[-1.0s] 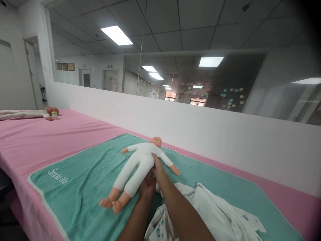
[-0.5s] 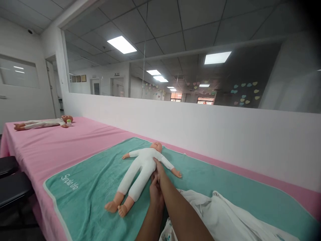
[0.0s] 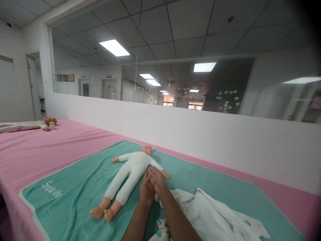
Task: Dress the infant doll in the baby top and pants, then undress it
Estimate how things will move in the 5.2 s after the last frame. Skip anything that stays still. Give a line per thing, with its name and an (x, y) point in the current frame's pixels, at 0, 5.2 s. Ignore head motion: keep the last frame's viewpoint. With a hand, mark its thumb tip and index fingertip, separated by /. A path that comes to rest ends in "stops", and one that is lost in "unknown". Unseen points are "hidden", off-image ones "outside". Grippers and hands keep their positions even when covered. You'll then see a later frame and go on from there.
white long-sleeved baby top: (211, 216) outside
right hand: (155, 171)/(152, 167) outside

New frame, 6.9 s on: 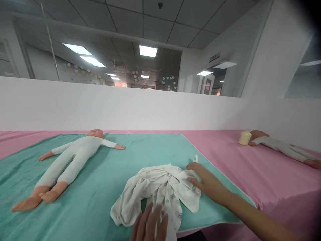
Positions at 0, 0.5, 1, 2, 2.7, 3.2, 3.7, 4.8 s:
white long-sleeved baby top: (153, 184) (160, 185) (164, 185) (146, 167) (145, 133) (161, 185) (188, 160) (148, 164)
white patterned baby pants: (166, 211) (169, 223) (222, 175) (214, 183) stops
right hand: (191, 178)/(188, 171) (164, 234)/(162, 237) (226, 167)/(222, 164) (149, 149)/(152, 150) (170, 95)/(171, 97) (199, 87)/(198, 109) (231, 115)/(223, 121) (166, 143)/(166, 145)

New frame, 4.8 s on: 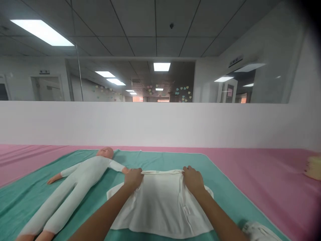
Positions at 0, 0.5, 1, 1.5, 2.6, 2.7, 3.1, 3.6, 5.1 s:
white long-sleeved baby top: (160, 202) (161, 193) (161, 196) (158, 189) (158, 192) (157, 190) (157, 194) (159, 195) (164, 194)
left hand: (141, 174)/(141, 176) (158, 188)/(160, 182) (147, 186)/(144, 178) (141, 187)/(140, 172) (169, 215)/(168, 212) (168, 213)/(166, 213) (169, 214)/(168, 218) (123, 188)/(117, 190) (111, 183)/(115, 178)
right hand: (185, 171)/(184, 173) (166, 185)/(163, 179) (177, 188)/(180, 181) (176, 189)/(176, 177) (200, 193)/(203, 190) (205, 186)/(203, 181) (211, 189)/(208, 181) (158, 210)/(154, 197) (146, 178)/(145, 176)

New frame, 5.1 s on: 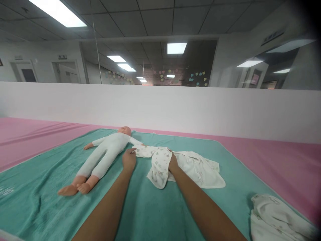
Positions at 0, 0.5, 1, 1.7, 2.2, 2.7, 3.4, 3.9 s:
left hand: (134, 153)/(136, 150) (160, 161)/(158, 165) (158, 158)/(158, 159) (160, 187)/(162, 175) (143, 159)/(143, 165) (135, 167)/(136, 159) (171, 162)/(170, 159) (173, 166)/(174, 160)

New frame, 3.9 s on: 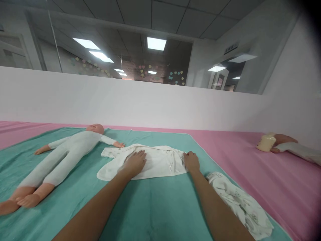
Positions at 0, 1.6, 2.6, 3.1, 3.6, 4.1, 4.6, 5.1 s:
infant doll with white cloth body: (80, 144) (79, 143) (155, 141) (159, 149) (154, 147) (152, 147) (155, 149) (161, 150)
white long-sleeved baby top: (151, 161) (153, 164) (153, 164) (153, 164) (153, 164) (138, 166) stops
left hand: (146, 160)/(148, 155) (72, 141)/(70, 148) (153, 143)/(152, 141) (156, 150)/(156, 151) (144, 151)/(145, 156) (136, 157)/(139, 150) (126, 150)/(126, 151) (124, 148)/(125, 150)
right hand: (185, 153)/(187, 156) (91, 142)/(94, 141) (165, 142)/(163, 137) unknown

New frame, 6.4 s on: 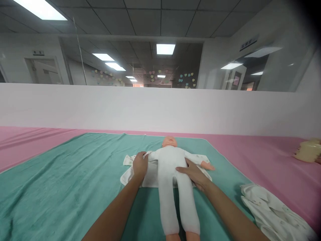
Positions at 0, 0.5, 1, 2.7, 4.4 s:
infant doll with white cloth body: (173, 161) (162, 162) (161, 161) (160, 158) (156, 159)
white long-sleeved baby top: (153, 174) (142, 172) (144, 169) (163, 165) hidden
left hand: (146, 154)/(146, 153) (150, 153)/(150, 151) (148, 151)/(148, 147) (183, 162)/(188, 155) (185, 158)/(184, 156)
right hand: (179, 167)/(179, 157) (166, 170)/(165, 159) (168, 168)/(171, 156) unknown

